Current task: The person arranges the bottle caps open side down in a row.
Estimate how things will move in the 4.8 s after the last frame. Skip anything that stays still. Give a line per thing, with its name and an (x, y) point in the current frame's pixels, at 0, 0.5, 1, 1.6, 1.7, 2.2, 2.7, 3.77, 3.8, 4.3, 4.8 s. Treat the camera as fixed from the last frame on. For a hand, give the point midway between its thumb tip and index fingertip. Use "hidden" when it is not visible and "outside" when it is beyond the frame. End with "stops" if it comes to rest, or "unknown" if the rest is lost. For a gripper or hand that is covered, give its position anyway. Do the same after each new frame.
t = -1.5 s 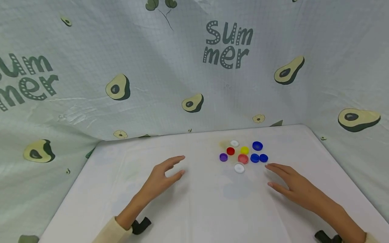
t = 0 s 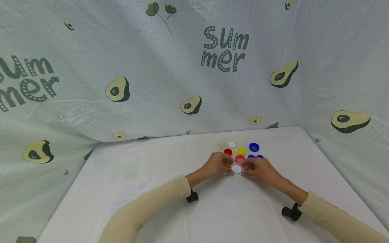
white bottle cap: (237, 169) (238, 168) (232, 164) (220, 165) (217, 165) (206, 163) (201, 159) (191, 154) (190, 153) (182, 148) (176, 146)
left hand: (231, 167) (234, 169) (228, 163) (215, 165) (212, 165) (200, 162) (194, 157) (187, 154) (186, 154) (178, 149) (173, 148)
right hand: (239, 171) (240, 170) (234, 165) (221, 167) (219, 167) (207, 164) (201, 160) (191, 154) (190, 153) (182, 150) (176, 147)

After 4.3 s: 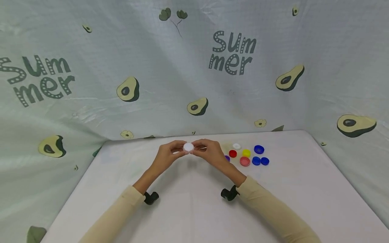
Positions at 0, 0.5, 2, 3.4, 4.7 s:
white bottle cap: (188, 147) (183, 146) (169, 151) stops
left hand: (184, 148) (180, 147) (166, 151) (202, 158) (225, 160)
right hand: (189, 149) (183, 147) (169, 151) (223, 161) (230, 161)

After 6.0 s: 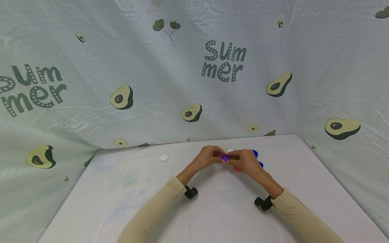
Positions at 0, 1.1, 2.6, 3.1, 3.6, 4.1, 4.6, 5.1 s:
purple bottle cap: (225, 158) (211, 160) (181, 163) (177, 163) (176, 158) (171, 154) stops
left hand: (222, 159) (208, 162) (179, 164) (174, 164) (171, 158) (166, 153) stops
right hand: (224, 159) (210, 162) (180, 164) (175, 163) (173, 159) (170, 154) stops

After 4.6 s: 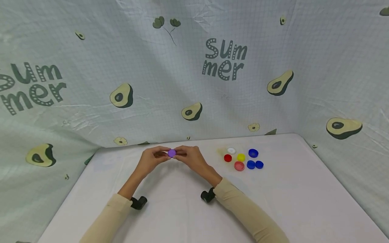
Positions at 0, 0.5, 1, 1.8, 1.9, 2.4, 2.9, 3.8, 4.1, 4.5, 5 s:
left hand: (168, 154) (169, 152) (167, 152) (169, 152) (169, 152) (169, 153) (170, 155) (171, 157) (171, 155) (186, 155) (211, 155)
right hand: (171, 154) (171, 153) (169, 153) (171, 153) (171, 153) (171, 154) (172, 155) (174, 155) (181, 155) (201, 157) (223, 155)

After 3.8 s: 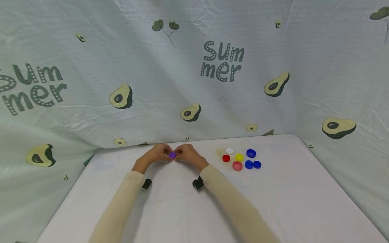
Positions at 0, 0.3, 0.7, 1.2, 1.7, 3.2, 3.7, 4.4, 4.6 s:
red bottle cap: (226, 158) (226, 158) (226, 158) (226, 158) (226, 158) (225, 157) (225, 157) (221, 154) (219, 154)
left hand: (170, 157) (171, 156) (185, 155) (210, 155) (220, 156) (222, 158) (222, 158) (217, 155) (215, 156)
right hand: (173, 156) (180, 155) (200, 158) (222, 155) (227, 157) (225, 159) (225, 158) (220, 155) (219, 156)

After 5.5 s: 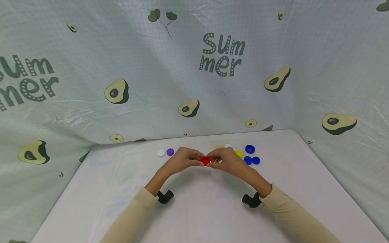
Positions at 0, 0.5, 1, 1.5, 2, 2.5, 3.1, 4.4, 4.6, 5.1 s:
red bottle cap: (205, 161) (194, 159) (189, 157) (186, 155) (181, 153) (176, 147) (178, 147) (178, 146) (177, 147) (177, 149)
left hand: (202, 162) (191, 161) (184, 156) (182, 154) (177, 153) (172, 148) (175, 148) (174, 147) (174, 149) (174, 151)
right hand: (204, 162) (193, 161) (186, 158) (185, 156) (180, 154) (175, 148) (176, 147) (176, 147) (175, 148) (175, 151)

